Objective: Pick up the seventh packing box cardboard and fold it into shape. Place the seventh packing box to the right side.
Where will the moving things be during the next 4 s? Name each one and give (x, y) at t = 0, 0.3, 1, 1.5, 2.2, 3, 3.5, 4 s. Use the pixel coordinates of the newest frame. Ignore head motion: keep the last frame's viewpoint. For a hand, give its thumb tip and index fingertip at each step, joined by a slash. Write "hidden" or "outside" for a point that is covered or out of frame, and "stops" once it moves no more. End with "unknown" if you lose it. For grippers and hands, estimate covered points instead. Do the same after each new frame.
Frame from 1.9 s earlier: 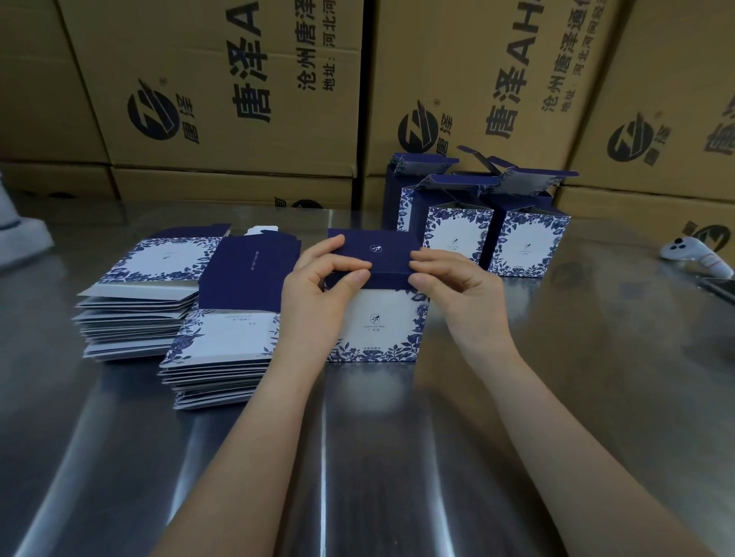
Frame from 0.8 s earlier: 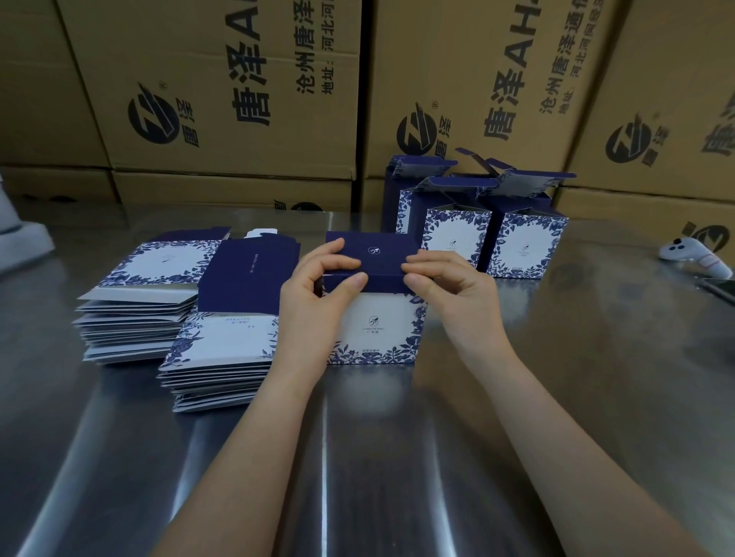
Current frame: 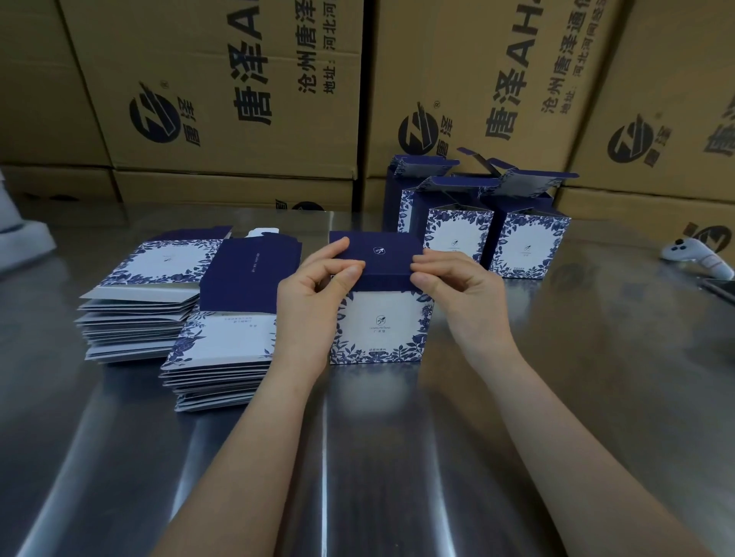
navy and white floral packing box: (378, 301) (377, 300) (431, 284) (489, 273) (514, 260) (533, 254) (535, 249) (517, 241)
left hand: (355, 266)/(364, 261) (358, 265)/(368, 264) (390, 289)/(401, 285) (422, 330)/(428, 334) (424, 346)/(431, 352) (424, 350)/(431, 356) (427, 354)/(432, 361) (425, 354)/(429, 362)
right hand: (414, 277)/(416, 260) (407, 280)/(405, 264) (455, 265)/(456, 253) (525, 252)/(526, 245) (558, 250)/(558, 251) (545, 234)/(582, 227) (521, 242)/(571, 222) (500, 251)/(506, 228)

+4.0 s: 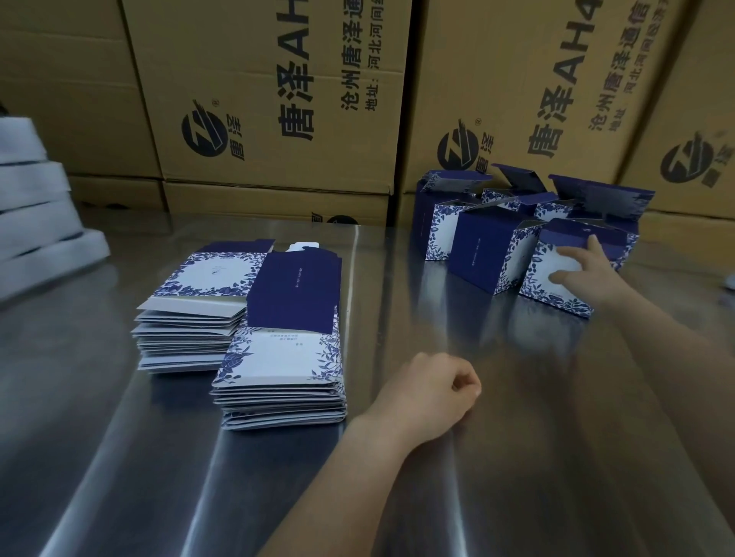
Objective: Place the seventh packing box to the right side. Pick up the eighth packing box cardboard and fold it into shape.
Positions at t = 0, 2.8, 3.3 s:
navy and white floral packing box: (573, 266) (603, 264) (603, 264)
navy and white floral packing box cardboard: (255, 291) (368, 293) (404, 233)
left hand: (475, 384)/(479, 392) (469, 329)/(466, 317) (338, 269)/(280, 237)
right hand: (550, 275)/(556, 251) (440, 324)/(430, 313) (497, 297)/(484, 267)

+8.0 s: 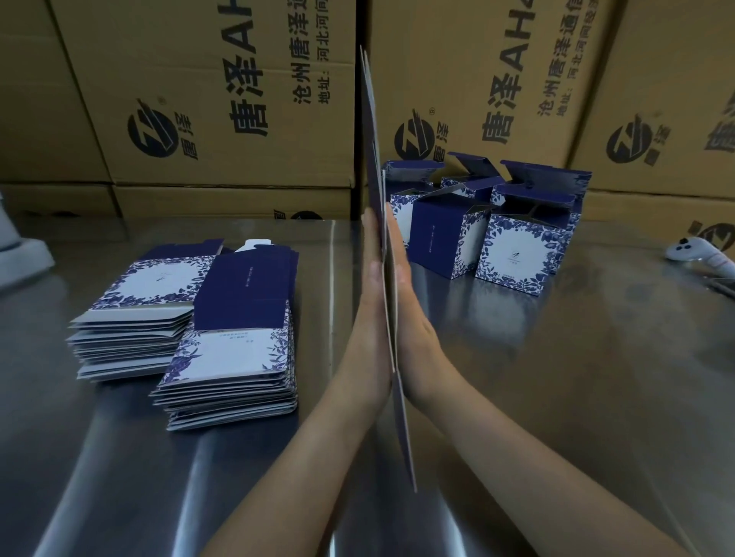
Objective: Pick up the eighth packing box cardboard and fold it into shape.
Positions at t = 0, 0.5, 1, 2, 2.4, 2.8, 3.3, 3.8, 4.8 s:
navy and white floral packing box cardboard: hidden hidden (379, 252) (382, 230) (381, 236) (380, 240) (392, 248) (394, 252) (388, 262)

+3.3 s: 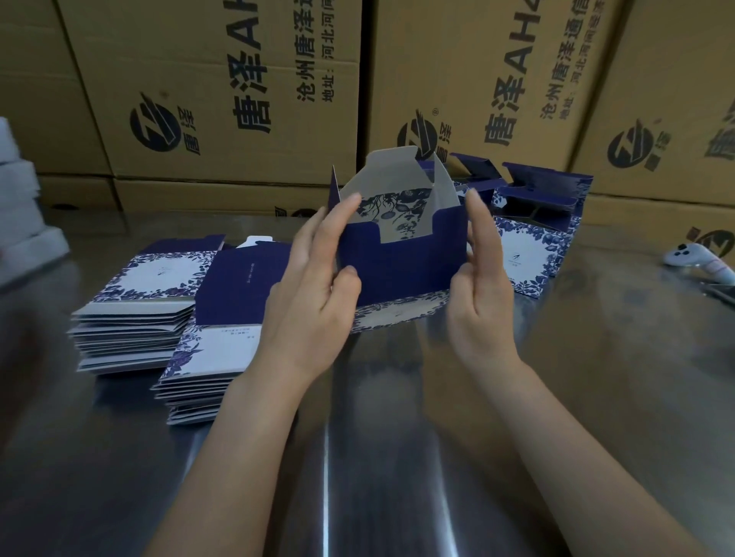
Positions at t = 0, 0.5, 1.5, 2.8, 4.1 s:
navy and white floral packing box cardboard: (396, 247) (398, 251) (391, 261) (395, 267) (392, 280)
left hand: (349, 265)/(360, 192) (359, 269)/(338, 206) (364, 271)/(325, 209) (349, 278)/(336, 225) (350, 281)/(365, 244)
right hand: (465, 263)/(472, 191) (463, 272)/(459, 208) (443, 276)/(463, 226) (441, 289)/(444, 213) (472, 264)/(455, 206)

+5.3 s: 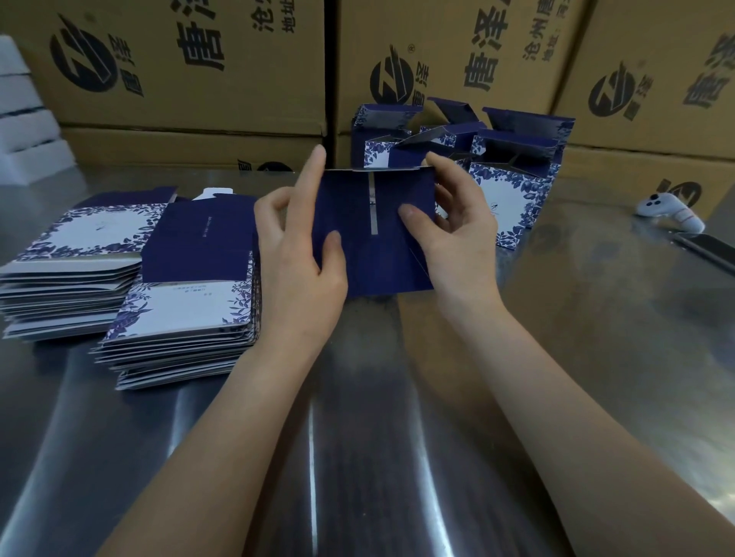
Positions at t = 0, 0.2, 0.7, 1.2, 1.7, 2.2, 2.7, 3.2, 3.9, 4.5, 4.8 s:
navy and white floral packing box cardboard: (372, 232) (371, 233) (368, 224) (366, 223) (361, 232) (358, 242) (355, 241) (355, 241) (349, 246) (359, 229) (359, 234)
left hand: (329, 232)/(307, 144) (328, 233)/(318, 158) (324, 227)/(325, 168) (343, 218)/(317, 168) (345, 228)/(286, 151) (328, 202)/(305, 171) (324, 208)/(326, 185) (330, 209)/(326, 193) (331, 211)/(325, 192) (339, 218)/(291, 150) (342, 221)/(287, 145)
right hand: (404, 211)/(424, 162) (404, 214)/(424, 164) (409, 207)/(401, 164) (388, 217)/(400, 162) (376, 229)/(416, 164) (394, 204)/(395, 180) (385, 212)/(390, 198) (383, 213)/(388, 200) (375, 221)/(377, 197) (369, 232)/(398, 161) (368, 234)/(396, 166)

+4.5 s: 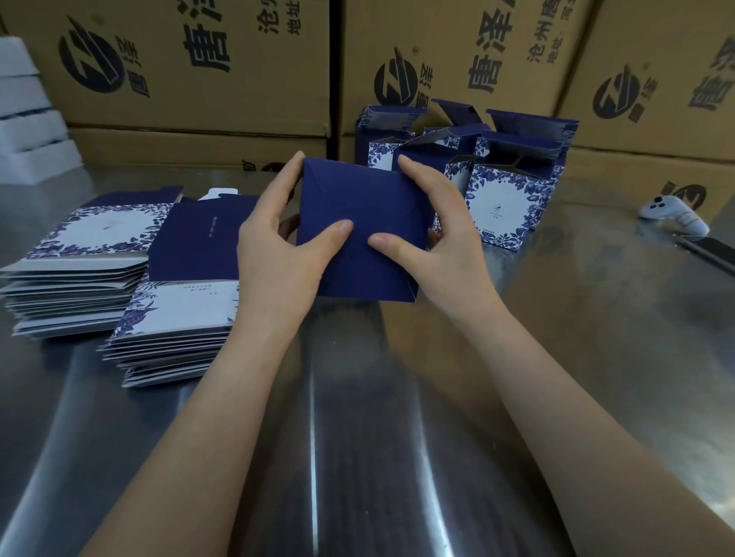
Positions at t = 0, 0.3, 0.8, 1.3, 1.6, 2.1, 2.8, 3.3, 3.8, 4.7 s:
navy and white floral packing box cardboard: (363, 230) (363, 235) (364, 243) (362, 243) (362, 240) (368, 226) (355, 216) (374, 187) (356, 198) (352, 194)
left hand: (343, 219)/(296, 151) (346, 222)/(292, 146) (348, 227)/(302, 163) (347, 228)/(302, 164) (348, 228)/(302, 157) (352, 234)/(311, 154) (386, 248)/(365, 174) (276, 193)/(256, 186) (258, 187)/(309, 186) (295, 224)/(295, 186)
right hand: (373, 233)/(402, 162) (372, 235)/(400, 168) (373, 240)/(402, 186) (371, 239)/(399, 183) (371, 239)/(398, 180) (380, 224)/(403, 187) (397, 201)/(416, 212) (467, 182)/(423, 196) (451, 198)/(411, 210) (460, 209)/(456, 187)

